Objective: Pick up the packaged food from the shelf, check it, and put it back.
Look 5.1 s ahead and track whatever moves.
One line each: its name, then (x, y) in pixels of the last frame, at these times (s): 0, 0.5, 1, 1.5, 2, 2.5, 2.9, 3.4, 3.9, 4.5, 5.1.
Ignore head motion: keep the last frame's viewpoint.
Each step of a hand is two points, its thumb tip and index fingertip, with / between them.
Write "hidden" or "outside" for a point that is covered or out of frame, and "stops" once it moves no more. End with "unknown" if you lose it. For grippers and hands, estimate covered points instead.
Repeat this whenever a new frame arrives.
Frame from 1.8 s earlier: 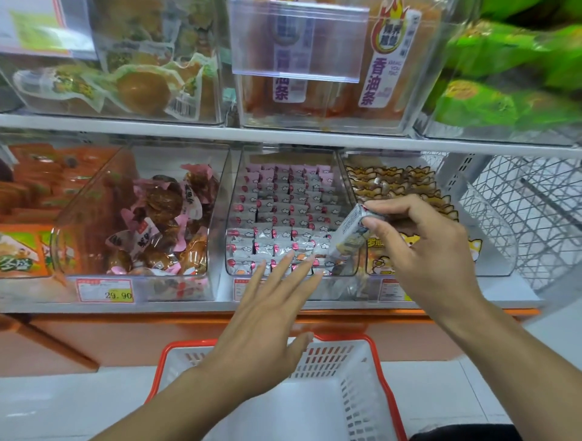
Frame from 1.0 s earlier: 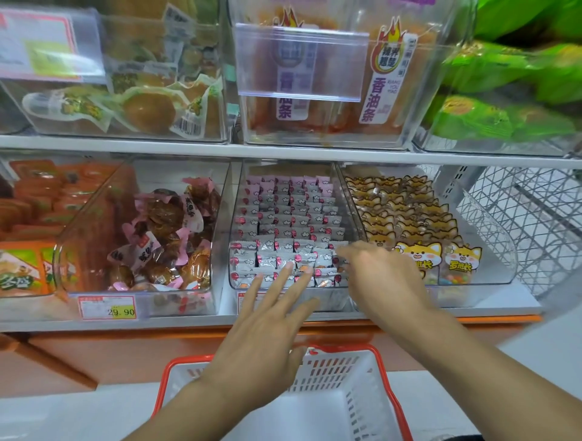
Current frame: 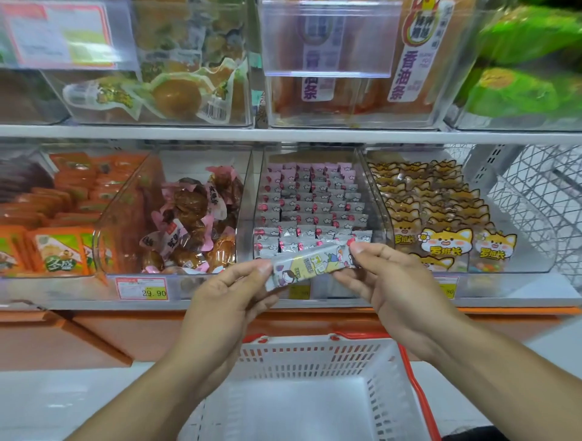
small silver snack bar packet: (311, 265) (298, 273) (303, 277) (311, 267) (321, 257) (374, 237) hidden hidden hidden hidden hidden
small silver snack bar packet: hidden hidden hidden hidden hidden hidden hidden (347, 246) (333, 239) (299, 261) (301, 270)
left hand: (268, 269)/(275, 263) (254, 267)/(259, 266) (285, 287)/(280, 258) (278, 262)/(283, 255) (297, 276)/(289, 256) (317, 328)/(321, 278) (323, 332)/(327, 287) (323, 333)/(327, 301) (300, 270)/(290, 248) (253, 266)/(258, 267) (254, 265)/(263, 247)
right hand: (351, 247)/(345, 249) (312, 287)/(307, 249) (329, 248)/(315, 266) (321, 267)/(317, 263) (342, 248)/(345, 239) (373, 235)/(374, 220) (372, 245)/(361, 241) (346, 232)/(345, 235) (373, 219)/(369, 223) (344, 259)/(341, 261) (311, 281)/(308, 260)

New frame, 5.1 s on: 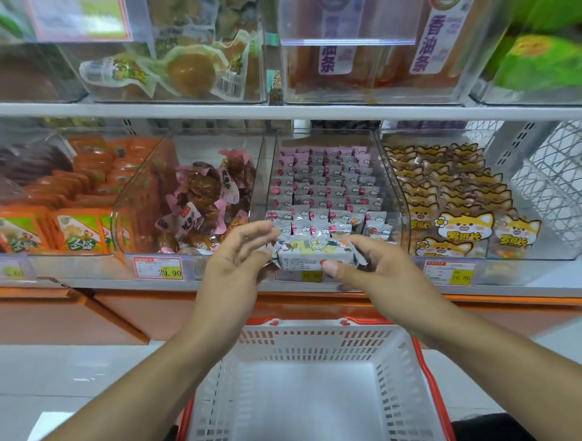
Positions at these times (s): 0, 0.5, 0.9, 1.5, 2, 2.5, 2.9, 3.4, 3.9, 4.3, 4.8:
small silver snack bar packet: (314, 252) (313, 258) (317, 245) (317, 234) (377, 200) (358, 224) hidden hidden hidden hidden hidden
small silver snack bar packet: hidden hidden hidden hidden hidden hidden (339, 231) (329, 232) (315, 243) (324, 246) (322, 245)
left hand: (267, 247)/(276, 228) (286, 239)/(295, 247) (294, 248)/(291, 239) (285, 239)/(292, 233) (341, 304)/(342, 242) (331, 301)/(337, 243) (328, 302)/(335, 245) (295, 250)/(290, 232) (284, 247)/(281, 252) (282, 246)/(287, 248) (287, 244)/(294, 237)
right hand: (324, 262)/(321, 242) (322, 281)/(327, 217) (339, 244)/(346, 230) (353, 229)/(355, 219) (382, 196)/(386, 172) (356, 227)/(354, 230) (339, 219)/(340, 228) (365, 220)/(358, 224) (353, 225)/(339, 226) (333, 260)/(335, 226) (332, 257)/(334, 219)

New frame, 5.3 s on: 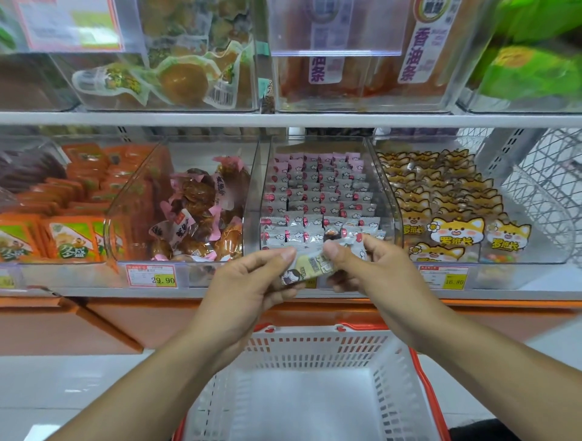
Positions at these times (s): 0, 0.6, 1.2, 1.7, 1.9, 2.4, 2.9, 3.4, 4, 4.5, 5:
small silver snack bar packet: (316, 264) (358, 195) (332, 239) hidden hidden hidden hidden hidden hidden hidden hidden
small silver snack bar packet: hidden hidden hidden (312, 235) (321, 203) (312, 244) (316, 252) (317, 256) (311, 245) (311, 227) (317, 228)
left hand: (291, 251)/(300, 249) (313, 292)/(315, 264) (319, 311)/(316, 246) (314, 301)/(308, 239) (319, 303)/(309, 240) (260, 247)/(271, 249) (260, 246)/(273, 250) (309, 271)/(302, 244) (287, 248)/(287, 236) (295, 255)/(289, 238) (303, 297)/(308, 236)
right hand: (326, 251)/(328, 246) (357, 201)/(373, 185) (327, 233)/(330, 233) (309, 227)/(311, 231) (341, 183)/(338, 186) (354, 239)/(353, 242) (321, 268)/(327, 236) (333, 234)/(322, 251) (323, 237)/(319, 245) (338, 212)/(334, 210) (317, 227)/(315, 220)

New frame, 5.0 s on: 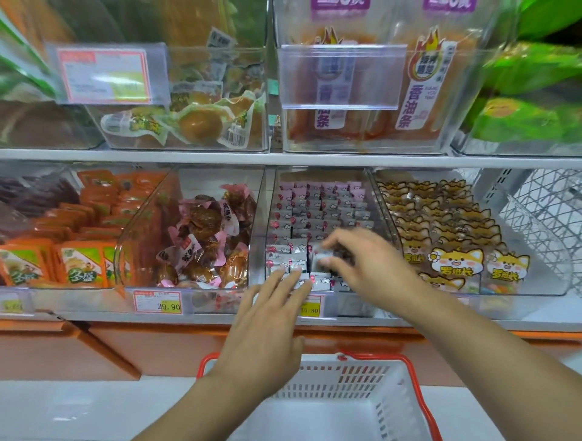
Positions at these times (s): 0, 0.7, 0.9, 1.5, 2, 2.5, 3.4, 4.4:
small silver snack bar packet: hidden (305, 234) (310, 235) (301, 275) (304, 283) (297, 269) (299, 277) (298, 259)
left hand: (307, 326)/(312, 265) (308, 319)/(299, 254) (290, 275)/(270, 241) (258, 272)/(267, 268) (291, 284)/(290, 271) (257, 269)/(263, 264) (275, 284)/(270, 271) (311, 335)/(303, 274)
right hand: (320, 256)/(318, 249) (312, 208)/(312, 214) (345, 209)/(339, 218) (335, 256)/(338, 236) (327, 263)/(318, 263) (334, 256)/(324, 255) (329, 251)/(320, 269) (290, 252)/(292, 251)

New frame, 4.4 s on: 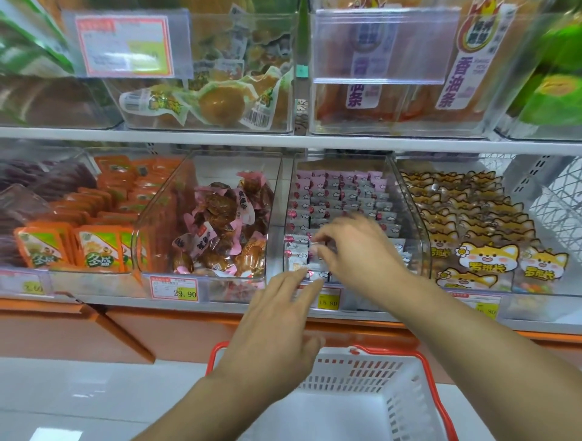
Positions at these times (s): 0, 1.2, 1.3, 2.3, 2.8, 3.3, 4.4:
small silver snack bar packet: hidden (335, 263) (335, 264) (332, 272) (329, 268) (346, 228) hidden
left hand: (331, 328)/(324, 265) (293, 274)/(295, 265) (292, 270)/(290, 270) (293, 257)/(306, 269) (299, 269)/(306, 270) (309, 283)/(296, 256) (307, 312)/(290, 243)
right hand: (309, 242)/(311, 241) (374, 256)/(375, 260) (373, 252)/(372, 249) (343, 296)/(342, 258) (354, 259)/(348, 253) (362, 226)/(376, 217) (305, 240)/(302, 239)

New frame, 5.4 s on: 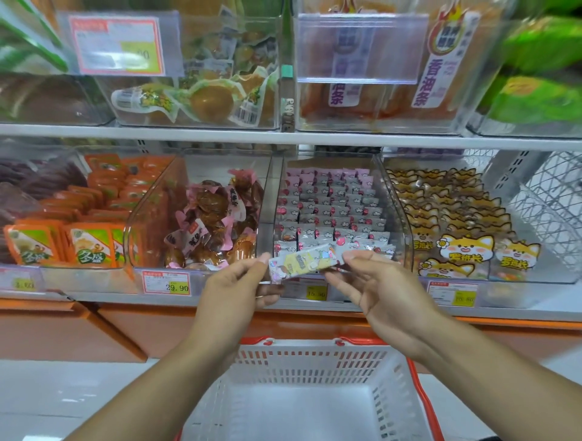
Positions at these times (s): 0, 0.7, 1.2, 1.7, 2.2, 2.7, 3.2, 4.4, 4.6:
small silver snack bar packet: (306, 262) (308, 261) (320, 262) (311, 255) (293, 225) (286, 233) stops
small silver snack bar packet: hidden hidden hidden hidden hidden hidden (316, 205) (327, 258) (327, 258)
left hand: (267, 256)/(283, 265) (297, 274)/(288, 241) (299, 268)/(290, 251) (280, 246)/(289, 288) (308, 288)/(300, 268) (306, 279)/(299, 258) (305, 272)/(305, 265) (304, 277)/(310, 254) (305, 265)/(307, 263)
right hand: (342, 260)/(342, 259) (336, 254)/(327, 246) (328, 262)/(327, 243) (328, 261)/(327, 233) (296, 228)/(294, 213) (325, 212)/(313, 206) (331, 189)/(329, 190) (345, 261)/(348, 242) (344, 260)/(342, 235)

